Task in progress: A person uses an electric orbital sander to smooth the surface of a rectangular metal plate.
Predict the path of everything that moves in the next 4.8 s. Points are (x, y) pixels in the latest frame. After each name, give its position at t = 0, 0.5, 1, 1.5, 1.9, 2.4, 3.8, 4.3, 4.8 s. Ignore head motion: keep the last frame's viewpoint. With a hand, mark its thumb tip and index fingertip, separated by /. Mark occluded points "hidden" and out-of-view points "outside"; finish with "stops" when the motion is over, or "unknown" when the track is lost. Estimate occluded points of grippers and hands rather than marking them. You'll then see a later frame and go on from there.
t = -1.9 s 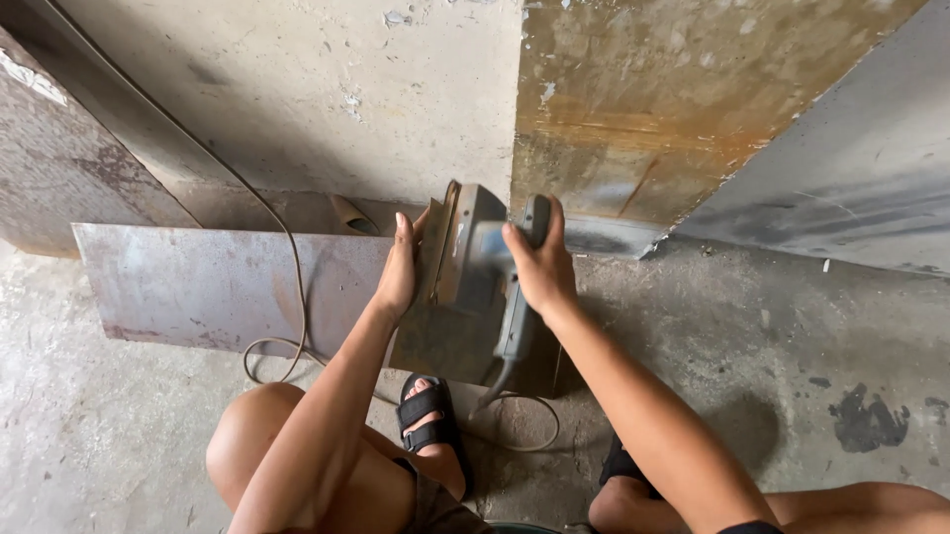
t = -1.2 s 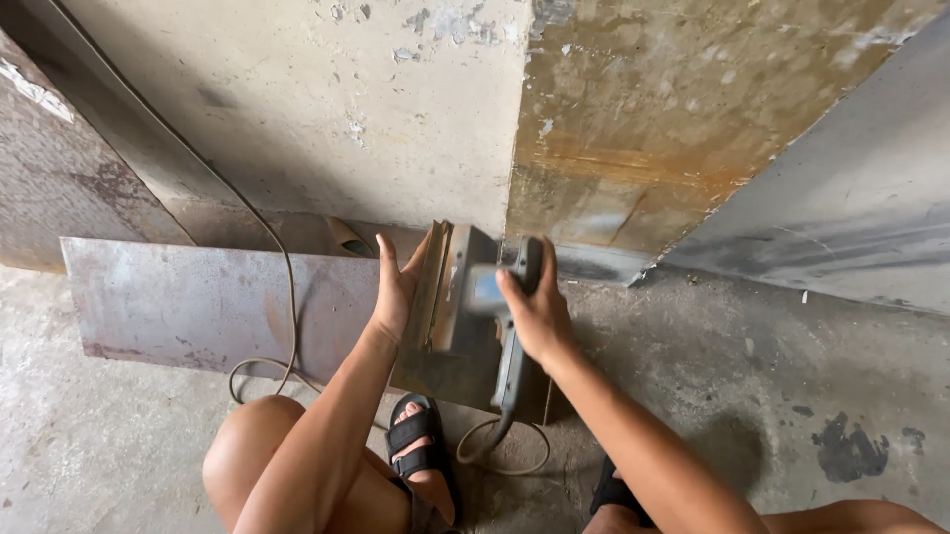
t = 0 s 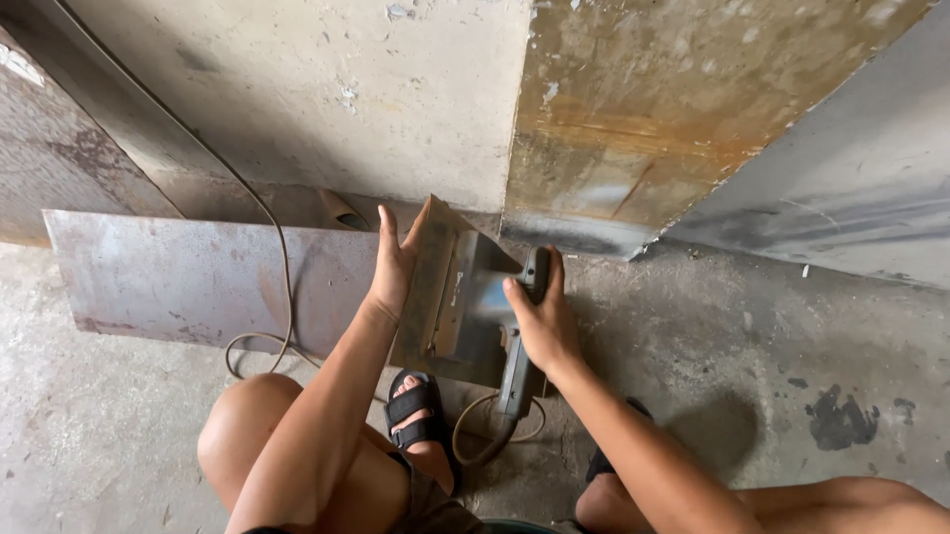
grey electric orbital sander: (487, 309) (486, 317) (478, 304) (476, 316) (488, 275) (479, 279) (485, 295) (491, 314) (494, 323)
dark rectangular metal plate: (445, 304) (446, 306) (450, 315) (444, 305) (454, 319) (451, 324) (450, 314) (447, 306) (446, 304)
left hand: (375, 209)/(436, 200) (374, 214)/(421, 204) (381, 218)/(426, 207) (376, 214)/(425, 203) (380, 213)/(431, 200) (377, 216)/(428, 203) (376, 219)/(427, 207) (364, 228)/(412, 211) (361, 234)/(404, 214)
right hand: (499, 279)/(546, 249) (497, 291)/(542, 257) (486, 273)/(531, 231) (481, 284)/(524, 248) (504, 239)/(546, 216) (502, 241)/(544, 217) (495, 260)/(537, 230) (505, 283)/(543, 255) (507, 303)/(542, 268)

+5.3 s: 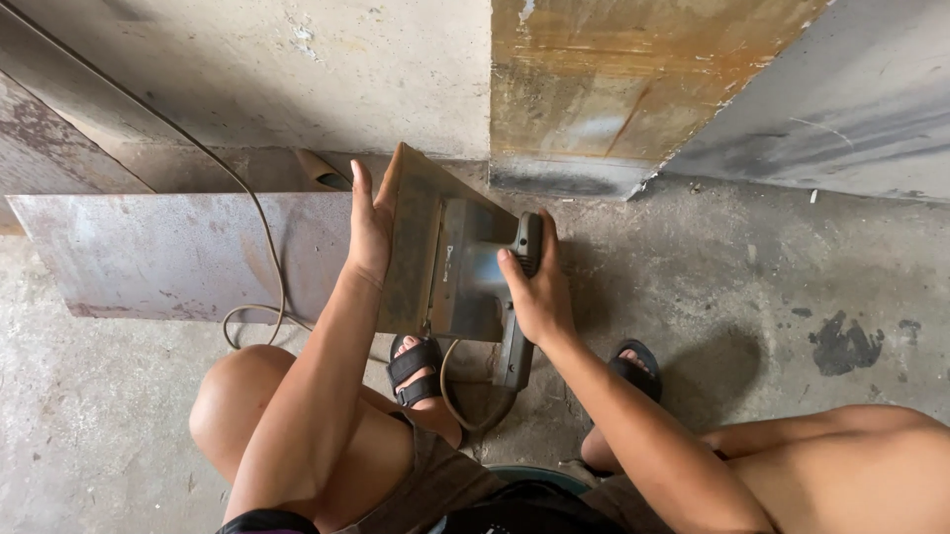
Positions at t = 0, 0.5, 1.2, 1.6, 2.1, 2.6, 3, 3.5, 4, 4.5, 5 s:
grey electric orbital sander: (482, 279) (478, 281) (460, 241) (459, 264) (469, 280) (465, 281) (457, 289) (460, 288) (463, 282) (483, 263) (519, 257)
dark rectangular metal plate: (435, 252) (434, 253) (427, 268) (422, 260) (425, 249) (426, 246) (425, 244) (422, 245) (418, 248) (432, 263) (462, 265)
left hand: (337, 174)/(381, 156) (341, 169)/(389, 150) (335, 175)/(390, 155) (331, 172)/(389, 153) (331, 168)/(392, 149) (328, 165)/(391, 149) (329, 164)/(393, 148) (326, 163)/(394, 150) (331, 164)/(399, 151) (359, 165)/(416, 160) (405, 165)/(424, 172)
right hand: (497, 250)/(540, 213) (492, 249)/(537, 215) (473, 202)/(515, 165) (472, 229)/(514, 195) (491, 247)/(533, 213) (483, 251)/(528, 217) (479, 262)/(527, 220) (483, 259)/(530, 220) (478, 254)/(523, 218) (493, 234)/(538, 199) (530, 227)/(574, 194)

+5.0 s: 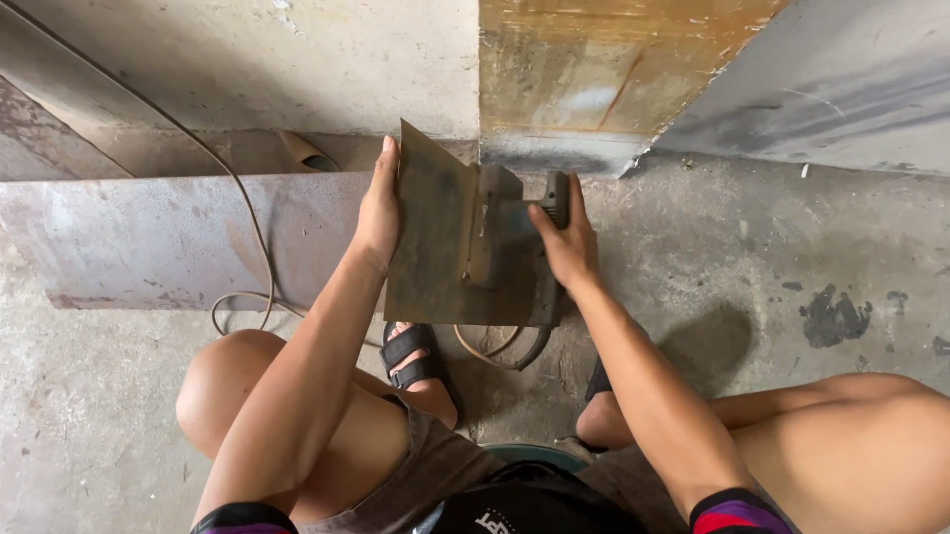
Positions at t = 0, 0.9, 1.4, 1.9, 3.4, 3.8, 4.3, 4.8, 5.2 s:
grey electric orbital sander: (512, 236) (483, 250) (472, 231) (464, 267) (476, 264) (485, 262) (488, 219) (489, 208) (482, 217)
dark rectangular metal plate: (454, 243) (443, 241) (434, 238) (432, 237) (438, 236) (445, 232) (447, 243) stops
left hand: (392, 138)/(412, 147) (379, 151)/(404, 152) (356, 135)/(398, 133) (360, 138)/(402, 137) (364, 149)/(388, 147) (378, 136)/(407, 135) (371, 152)/(389, 157) (372, 143)/(390, 158) (379, 157)/(387, 145)
right hand: (523, 204)/(567, 170) (495, 224)/(539, 184) (486, 201)/(527, 167) (475, 254)/(523, 201) (482, 246)/(530, 195) (489, 241)/(540, 198) (488, 197)/(541, 154) (490, 185)/(541, 142) (483, 195)/(534, 147)

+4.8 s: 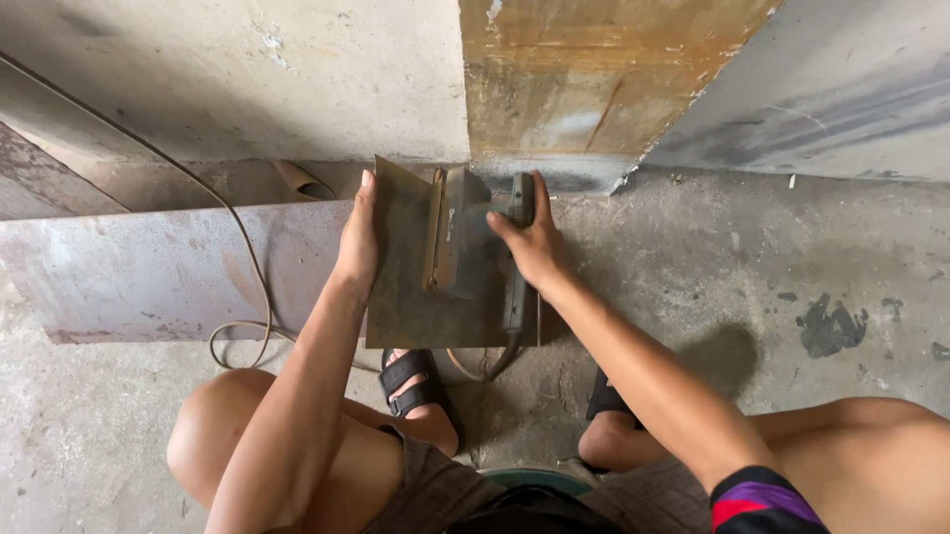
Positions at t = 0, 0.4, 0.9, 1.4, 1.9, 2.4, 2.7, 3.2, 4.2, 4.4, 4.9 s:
grey electric orbital sander: (479, 236) (473, 245) (469, 220) (469, 206) (458, 191) (452, 187) (460, 221) (464, 224) (476, 243) (485, 252) (487, 271)
left hand: (362, 177)/(382, 189) (369, 191)/(378, 177) (379, 188)/(379, 180) (382, 185)/(379, 178) (379, 186)/(377, 182) (375, 189)/(374, 182) (380, 186)/(376, 179) (382, 187)/(374, 180) (385, 194)/(375, 184) stops
right hand: (479, 214)/(529, 170) (473, 225)/(522, 174) (475, 197)/(517, 145) (472, 185)/(511, 129) (462, 166)/(502, 111) (451, 162)/(487, 101) (460, 193)/(492, 132) (456, 202)/(491, 137) (471, 226)/(510, 166) (482, 234)/(520, 171) (487, 255)/(524, 192)

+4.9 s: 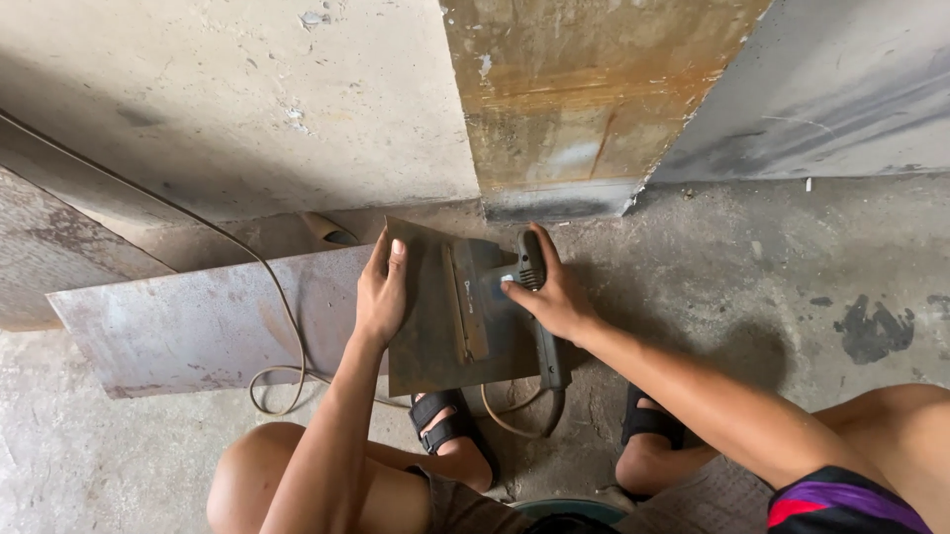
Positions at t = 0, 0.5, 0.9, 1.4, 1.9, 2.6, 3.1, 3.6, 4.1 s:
grey electric orbital sander: (499, 300) (484, 278) (467, 243) (491, 285) (481, 276) (498, 301) (484, 293) (471, 251) (460, 244)
left hand: (398, 237)/(387, 225) (395, 241)/(385, 229) (397, 238)/(387, 225) (394, 240)/(384, 230) (393, 238)/(383, 226) (399, 234)/(387, 222) (390, 235)/(388, 224) (378, 237)/(396, 227) (374, 240)/(393, 231)
right hand: (497, 285)/(528, 221) (482, 266)/(520, 207) (466, 228)/(501, 163) (484, 276)/(512, 205) (480, 266)/(507, 195) (491, 290)/(522, 224) (483, 281)/(520, 220) (479, 236)/(521, 180) (465, 232)/(503, 165)

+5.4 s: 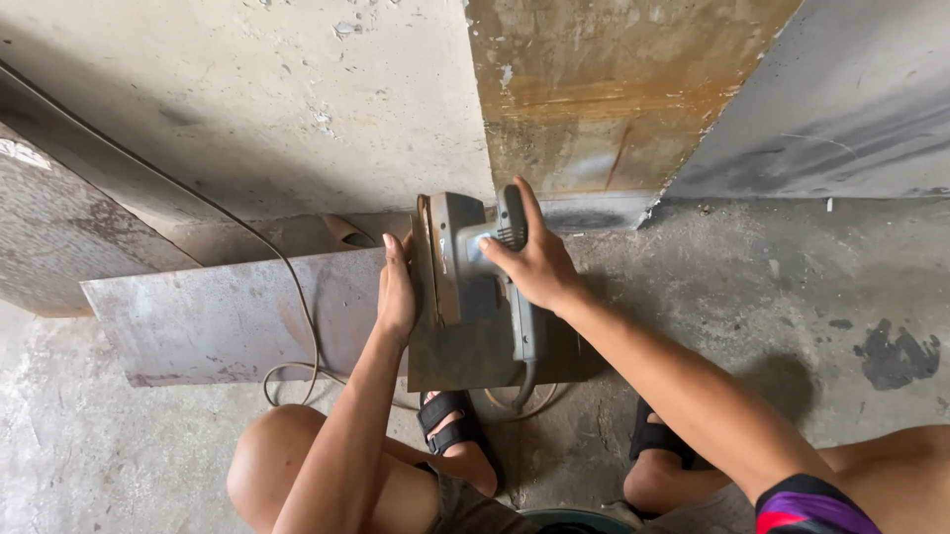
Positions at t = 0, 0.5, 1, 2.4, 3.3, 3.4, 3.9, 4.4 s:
grey electric orbital sander: (473, 257) (481, 289) (486, 319) (492, 280) (518, 331) (516, 319) (531, 326) (532, 325)
right hand: (483, 244)/(515, 182) (483, 270)/(503, 197) (488, 313)/(500, 235) (498, 265)/(530, 215) (514, 325)/(552, 270) (513, 308)/(553, 251) (526, 320)/(567, 268) (532, 315)/(570, 266)

